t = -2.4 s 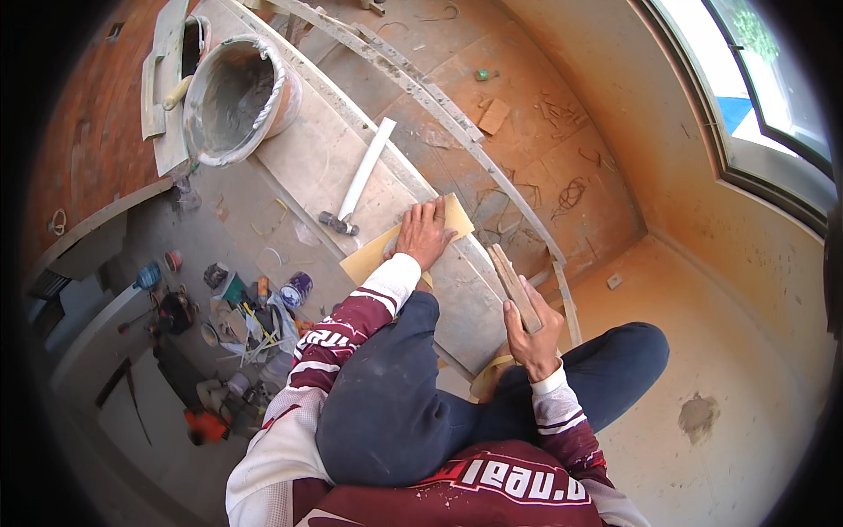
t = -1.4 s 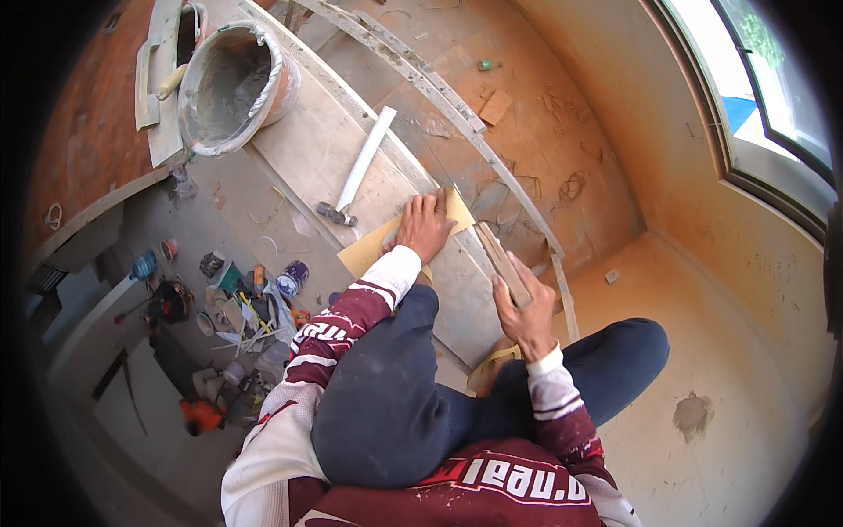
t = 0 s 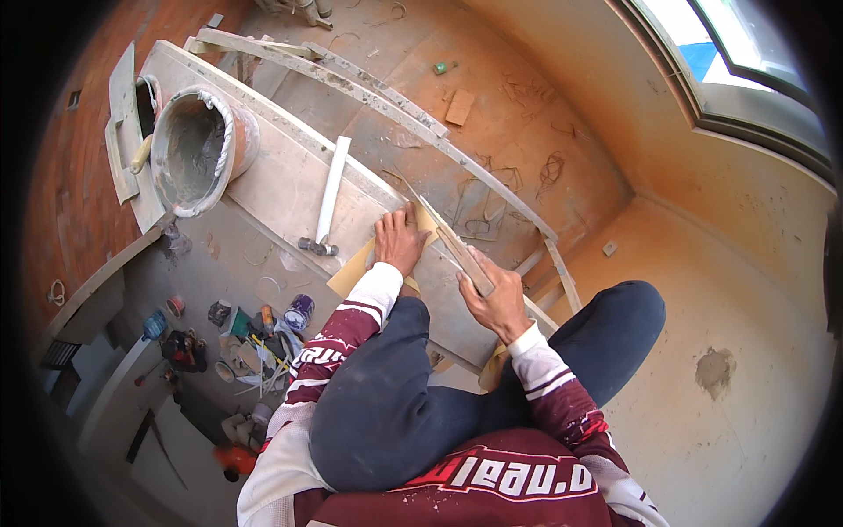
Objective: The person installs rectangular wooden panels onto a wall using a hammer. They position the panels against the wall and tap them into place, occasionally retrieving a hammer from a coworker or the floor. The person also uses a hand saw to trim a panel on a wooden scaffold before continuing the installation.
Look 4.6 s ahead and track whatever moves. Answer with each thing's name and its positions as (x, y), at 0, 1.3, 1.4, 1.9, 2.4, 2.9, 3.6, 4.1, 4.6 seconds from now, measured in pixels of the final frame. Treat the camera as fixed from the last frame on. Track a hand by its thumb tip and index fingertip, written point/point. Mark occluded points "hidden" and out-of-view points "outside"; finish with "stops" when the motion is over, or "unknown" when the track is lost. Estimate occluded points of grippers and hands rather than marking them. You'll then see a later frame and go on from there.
hand saw with wooden handle: (441, 231) (449, 235) (452, 242) (444, 229) (446, 231) (444, 232) (464, 259) (454, 239) (456, 242)
right hand: (465, 283)/(475, 253) (467, 283)/(477, 254) (468, 285)/(478, 256) (463, 281)/(474, 255) (460, 277)/(471, 251) (461, 287)/(472, 258) (475, 301)/(486, 273) (468, 289)/(479, 261) (467, 289)/(478, 263)

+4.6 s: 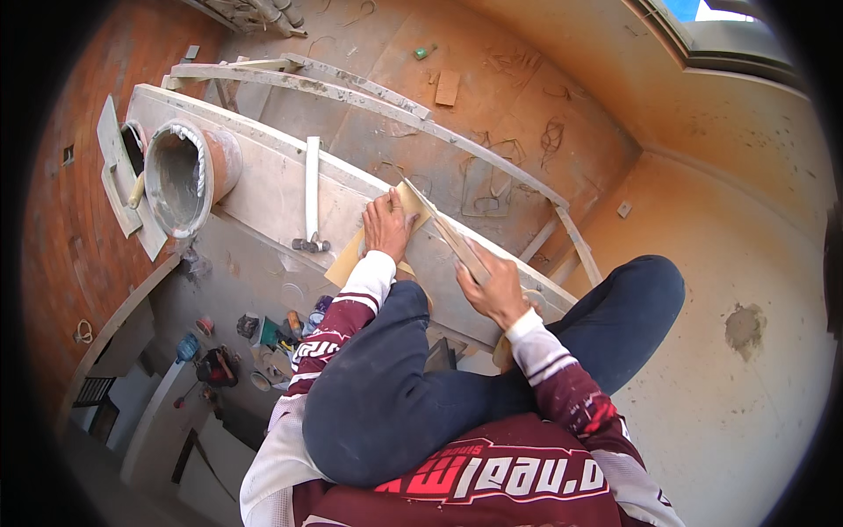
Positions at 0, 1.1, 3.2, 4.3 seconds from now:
hand saw with wooden handle: (437, 219) (439, 221) (453, 223) (448, 177)
left hand: (413, 214)/(391, 184) (422, 225)/(395, 188) (428, 224)/(399, 189) (435, 222)/(400, 183)
right hand: (456, 265)/(464, 238) (456, 266)/(466, 240) (484, 270)/(488, 243) (482, 225)/(489, 195)

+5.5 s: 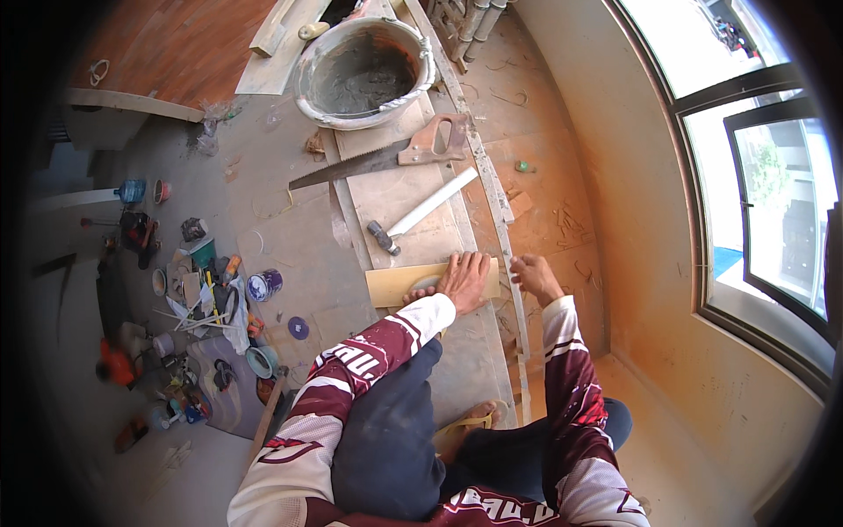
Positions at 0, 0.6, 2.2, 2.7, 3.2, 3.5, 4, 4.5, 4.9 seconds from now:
light rectangular plywood panel: (432, 282) (426, 259) (404, 242) (416, 241) (424, 242) (433, 247) (476, 225) (539, 284) (589, 422)
ball-peen hammer with white handle: (421, 211) (421, 211) (521, 221) (545, 238) (561, 238) (548, 249) (553, 270) (622, 350) (656, 475)
left hand: (485, 297)/(484, 257) (479, 267)/(471, 220) (403, 193)/(398, 202) (452, 194)/(441, 205) (455, 197)/(444, 212) (465, 199)/(453, 215) (431, 150)/(449, 159) (492, 138)/(483, 147) (547, 169)/(523, 211)
right hand: (511, 258)/(510, 263) (490, 255)/(488, 256) (519, 246)/(517, 253) (552, 265)/(550, 244) (564, 271)/(553, 250) (551, 276)/(541, 260) (520, 290)/(529, 286) (577, 383)/(585, 367) (604, 509)/(608, 485)

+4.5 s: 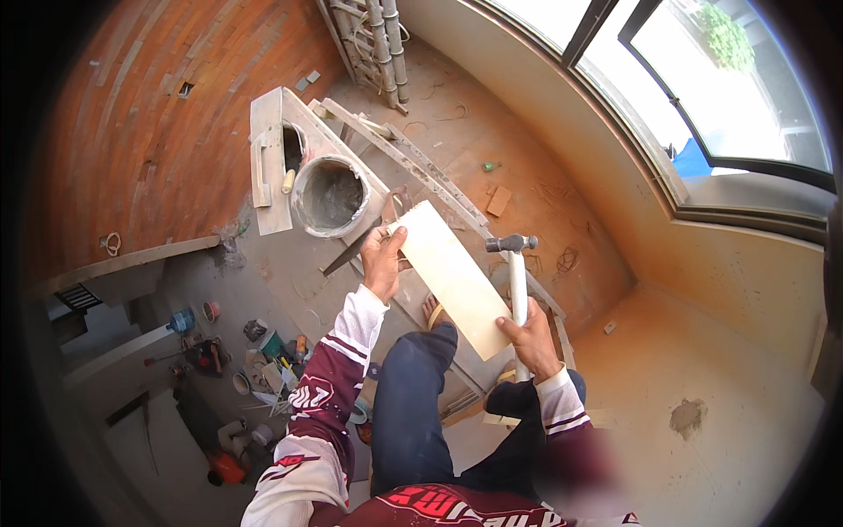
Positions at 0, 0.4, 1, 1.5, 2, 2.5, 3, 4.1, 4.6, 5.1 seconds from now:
light rectangular plywood panel: (452, 279) (474, 334) (452, 433) (467, 462) (443, 495) (333, 506) outside outside hidden hidden
ball-peen hammer with white handle: (518, 292) (554, 358) (526, 448) (547, 448) (509, 469) (284, 465) (255, 513) outside outside outside
left hand: (399, 226)/(401, 228) (409, 245)/(408, 265) (378, 361)/(383, 369) (374, 440)/(377, 435) (357, 489)/(366, 486) outside/(303, 514) outside outside unknown
right hand: (499, 320)/(509, 309) (524, 384)/(533, 372) (498, 469)/(508, 454) (526, 471)/(540, 451) (512, 484)/(513, 463) (340, 488)/(333, 443) (283, 517)/(277, 493) outside outside outside

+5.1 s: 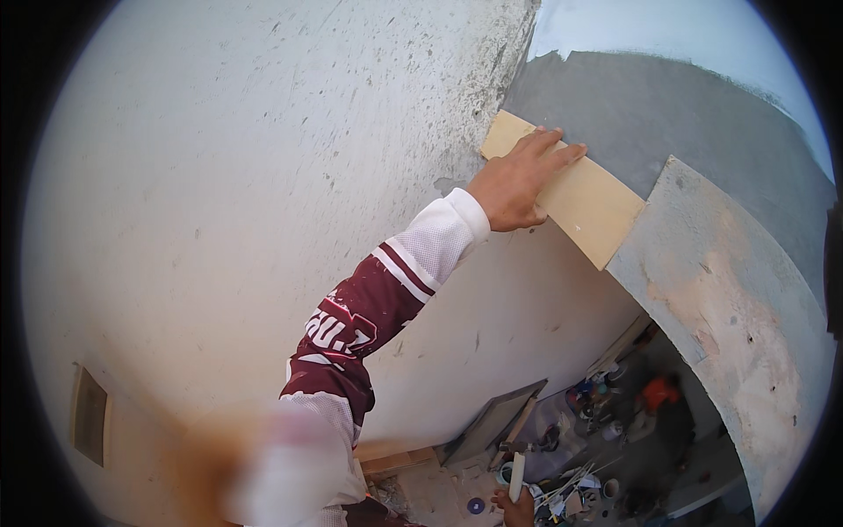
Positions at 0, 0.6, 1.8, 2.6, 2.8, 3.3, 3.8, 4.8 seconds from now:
ball-peen hammer with white handle: (518, 472) (521, 448) (648, 296) (685, 320) (779, 292) (688, 119) (652, 112) (634, 131)
left hand: (542, 211)/(582, 148) (541, 199)/(584, 140) (553, 199)/(577, 135) (554, 195)/(578, 138) (556, 192)/(580, 136) (536, 201)/(520, 188) (556, 167)/(581, 179) (557, 172)/(580, 180)
right hand: (499, 494)/(503, 486) (496, 465)/(510, 458) (588, 332)/(648, 310) (637, 390)/(692, 343) (741, 387)/(792, 315) (730, 173)/(710, 121) (687, 145)/(670, 105) (667, 150)/(648, 113)

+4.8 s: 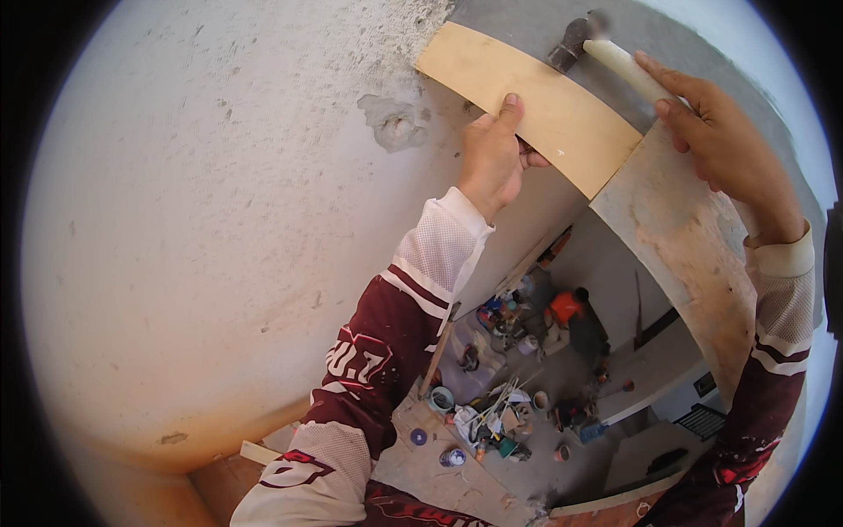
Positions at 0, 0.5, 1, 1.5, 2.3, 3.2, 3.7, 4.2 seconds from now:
ball-peen hammer with white handle: (624, 69) (644, 71) (641, 79) (640, 79) (587, 35) (600, 60) (631, 69) (644, 85)
left hand: (513, 93)/(534, 103) (512, 91)/(531, 103) (511, 93)/(532, 104) (510, 91)/(530, 102) (510, 94)/(532, 103) (580, 188)/(586, 209) (579, 190)/(584, 201) (577, 188)/(583, 202)
right hand: (662, 97)/(640, 56) (682, 111)/(658, 66) (682, 120)/(658, 74) (682, 122)/(662, 80) (622, 64)/(599, 24) (647, 104)/(625, 58) (669, 108)/(649, 54) (685, 134)/(671, 83)

